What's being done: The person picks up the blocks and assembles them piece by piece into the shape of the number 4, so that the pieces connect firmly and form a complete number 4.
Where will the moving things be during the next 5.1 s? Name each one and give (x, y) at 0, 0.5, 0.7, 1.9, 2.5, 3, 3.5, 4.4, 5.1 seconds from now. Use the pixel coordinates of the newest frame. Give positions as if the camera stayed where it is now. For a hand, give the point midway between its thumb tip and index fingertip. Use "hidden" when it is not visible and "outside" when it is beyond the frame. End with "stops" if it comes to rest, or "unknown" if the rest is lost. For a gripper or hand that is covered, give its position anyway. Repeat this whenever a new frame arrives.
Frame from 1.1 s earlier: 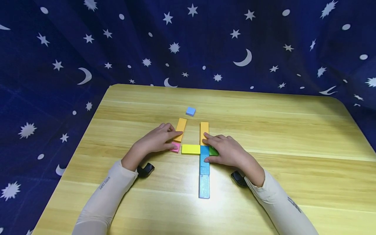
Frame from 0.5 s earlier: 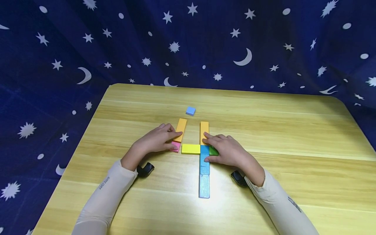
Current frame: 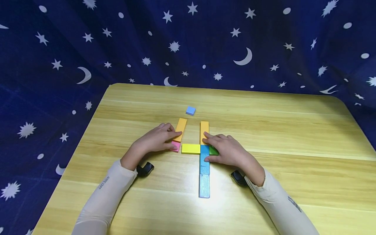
left hand: (183, 142) (183, 141) (182, 136) (199, 109) (193, 112) (189, 111) (183, 137) (181, 144) (180, 145)

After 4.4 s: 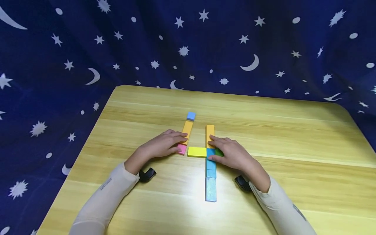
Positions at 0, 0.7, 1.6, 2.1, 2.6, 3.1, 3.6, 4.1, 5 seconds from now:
right hand: (213, 151) (203, 112) (194, 120) (194, 120) (193, 120) (193, 120) (193, 121) (193, 121) (201, 112)

